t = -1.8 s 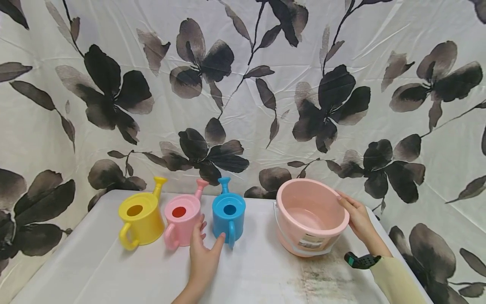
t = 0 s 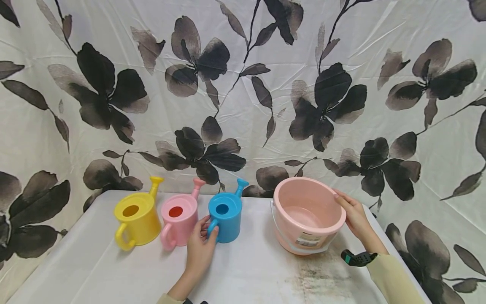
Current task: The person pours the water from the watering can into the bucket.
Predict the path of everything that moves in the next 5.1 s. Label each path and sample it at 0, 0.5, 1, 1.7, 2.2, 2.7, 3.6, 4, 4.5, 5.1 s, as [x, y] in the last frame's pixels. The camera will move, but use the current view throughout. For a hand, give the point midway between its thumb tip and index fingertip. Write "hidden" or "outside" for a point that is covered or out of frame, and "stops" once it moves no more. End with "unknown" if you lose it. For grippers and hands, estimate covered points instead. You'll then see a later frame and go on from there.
blue watering can: [226, 218] [224, 219] [223, 219] [223, 223] [224, 217] [226, 210] [244, 202] [252, 199] [255, 199] [256, 197]
left hand: [207, 220] [206, 221] [205, 221] [203, 218] [202, 211] [203, 201] [223, 190] [231, 185] [237, 183] [241, 180]

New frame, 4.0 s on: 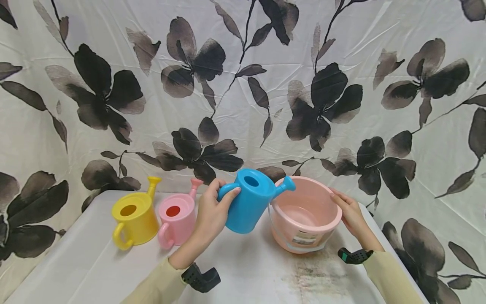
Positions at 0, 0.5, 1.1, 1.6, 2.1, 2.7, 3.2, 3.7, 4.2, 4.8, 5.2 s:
blue watering can: [249, 200] [253, 200] [254, 198] [257, 195] [257, 194] [260, 194] stops
left hand: [228, 187] [234, 184] [238, 181] [242, 177] [244, 175] [249, 174] [253, 173] stops

